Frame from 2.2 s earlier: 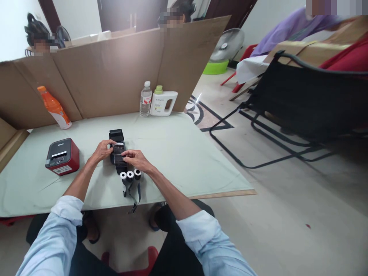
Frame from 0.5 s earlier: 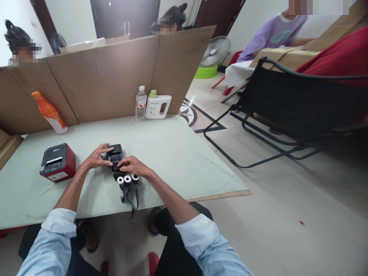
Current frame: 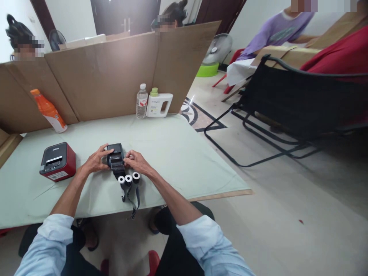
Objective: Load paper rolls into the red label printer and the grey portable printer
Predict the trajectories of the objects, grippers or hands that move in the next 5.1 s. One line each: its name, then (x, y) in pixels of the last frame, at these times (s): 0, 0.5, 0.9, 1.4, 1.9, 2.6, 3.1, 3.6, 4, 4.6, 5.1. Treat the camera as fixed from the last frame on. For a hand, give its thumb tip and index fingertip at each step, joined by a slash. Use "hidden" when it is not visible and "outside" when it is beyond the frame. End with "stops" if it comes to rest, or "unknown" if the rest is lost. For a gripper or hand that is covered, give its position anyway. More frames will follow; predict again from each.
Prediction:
grey portable printer: (116, 157) (116, 157) (115, 156) (116, 156) (116, 156) (143, 144) (148, 145) (146, 148) stops
red label printer: (58, 162) (58, 162) (58, 162) (58, 162) (58, 162) (58, 162) (58, 162) (58, 162) (56, 168) (98, 159) (108, 159)
left hand: (110, 168)/(113, 150) (110, 169)/(113, 151) (111, 166)/(115, 148) (109, 164)/(114, 149) (111, 166)/(114, 150) (138, 150)/(142, 136) (140, 151)/(144, 137) unknown
right hand: (123, 160)/(126, 159) (125, 158)/(122, 157) (125, 158)/(122, 161) (125, 157)/(120, 152) (124, 156)/(118, 148) (150, 144)/(148, 135) (156, 142)/(154, 135) (121, 154)/(117, 152) (59, 175)/(60, 164) (103, 165)/(100, 161) (117, 164)/(111, 158)

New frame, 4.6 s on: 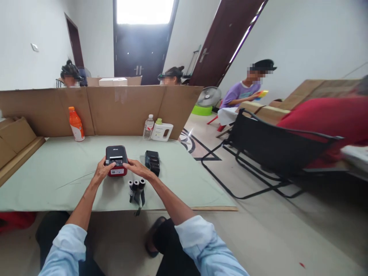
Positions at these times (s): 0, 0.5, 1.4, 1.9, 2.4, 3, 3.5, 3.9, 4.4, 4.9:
red label printer: (116, 161) (125, 162) (126, 161) (126, 161) (128, 160) stops
thin, nearly empty black paper roll: hidden hidden hidden hidden hidden hidden (125, 161) (126, 161) (126, 156) (124, 149)
left hand: (116, 162)/(113, 155) (122, 166)/(120, 157) (117, 169)/(117, 163) (116, 168)/(117, 163) (116, 168)/(118, 162) (118, 165)/(122, 159) (124, 167)/(124, 162) (123, 164)/(126, 162) (124, 157)/(123, 158) (120, 152)/(123, 150)
right hand: (122, 165)/(118, 163) (132, 166)/(126, 162) (132, 169)/(128, 159) (131, 169)/(128, 159) (131, 168)/(128, 159) (128, 169)/(127, 158) (126, 164)/(124, 162) (126, 167)/(123, 159) (127, 155)/(125, 157) (127, 149)/(124, 152)

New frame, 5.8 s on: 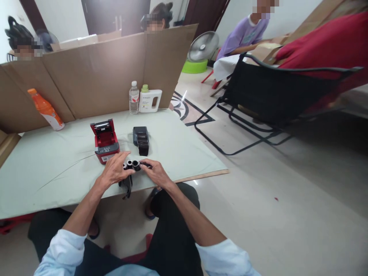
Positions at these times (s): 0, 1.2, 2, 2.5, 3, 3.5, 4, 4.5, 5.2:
white paper roll with black tail: hidden (102, 176) (95, 174) (93, 145) (103, 138) (103, 135) (104, 136) (92, 166) (98, 173)
black paper roll: (125, 168) (110, 175) (110, 175) (110, 175) (110, 175) (110, 175) (110, 175) (110, 175) (104, 153)
black paper roll: (130, 165) (117, 169) stops
thin, nearly empty black paper roll: (136, 165) (125, 171) stops
left hand: (132, 171)/(133, 154) (100, 177)/(104, 172) (99, 171)/(101, 170) (92, 148)/(90, 144) (103, 138)/(101, 136) (102, 136)/(100, 135) (102, 136)/(100, 134) (92, 167)/(94, 167) (102, 151)/(107, 145)
right hand: (140, 165)/(136, 163) (127, 175)/(126, 165) (111, 170)/(108, 163) (100, 160)/(101, 143) (109, 149)/(106, 141) (109, 148)/(104, 140) (109, 142)/(107, 144) (106, 179)/(107, 170) (107, 153)/(99, 150)

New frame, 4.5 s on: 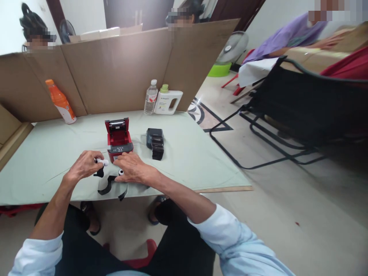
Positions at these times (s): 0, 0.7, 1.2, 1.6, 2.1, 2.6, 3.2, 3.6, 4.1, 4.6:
white paper roll with black tail: (103, 163) (107, 171) stops
black paper roll: (121, 175) (118, 151) (123, 136) (119, 133) (118, 139) (118, 140) (119, 139) (119, 141) hidden hidden
left hand: (103, 164)/(105, 164) (116, 149)/(121, 143) unknown
right hand: (117, 178)/(117, 169) (121, 151)/(113, 147) (124, 138)/(122, 132) (123, 148)/(121, 137) (124, 149)/(120, 147) (124, 149)/(120, 147) (124, 148)/(120, 146) (124, 151)/(119, 149) (124, 157)/(119, 152) (125, 157)/(120, 151)

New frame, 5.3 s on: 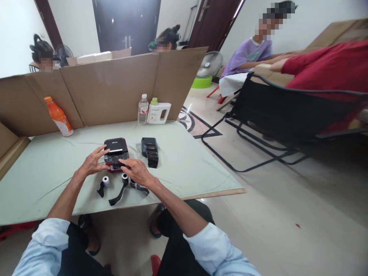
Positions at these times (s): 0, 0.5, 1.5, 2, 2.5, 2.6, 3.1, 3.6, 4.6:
grey portable printer: (149, 150) (149, 150) (149, 150) (149, 150) (149, 150) (149, 150) (150, 147) (130, 149) (117, 155)
red label printer: (117, 154) (116, 154) (116, 155) (75, 158) (67, 159) stops
left hand: (110, 169)/(111, 150) (110, 168)/(111, 152) (111, 168)/(110, 150) (72, 171)/(67, 154) (64, 171)/(57, 155) (67, 165)/(65, 151) (147, 155)/(145, 140) (127, 158)/(127, 146) (110, 163)/(110, 154)

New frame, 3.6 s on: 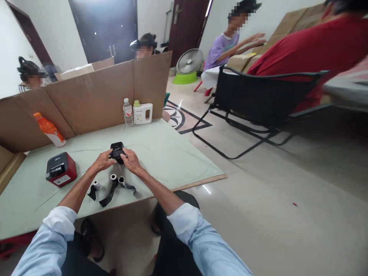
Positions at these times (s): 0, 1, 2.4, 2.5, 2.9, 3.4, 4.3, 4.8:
grey portable printer: (118, 153) (107, 160) stops
left hand: (116, 162)/(116, 151) (101, 168)/(101, 160) (102, 162)/(104, 160) (101, 160)/(104, 158) (102, 159)/(104, 151) stops
right hand: (121, 155)/(119, 149) (112, 169)/(112, 160) (116, 164)/(112, 159) (116, 164)/(112, 158) stops

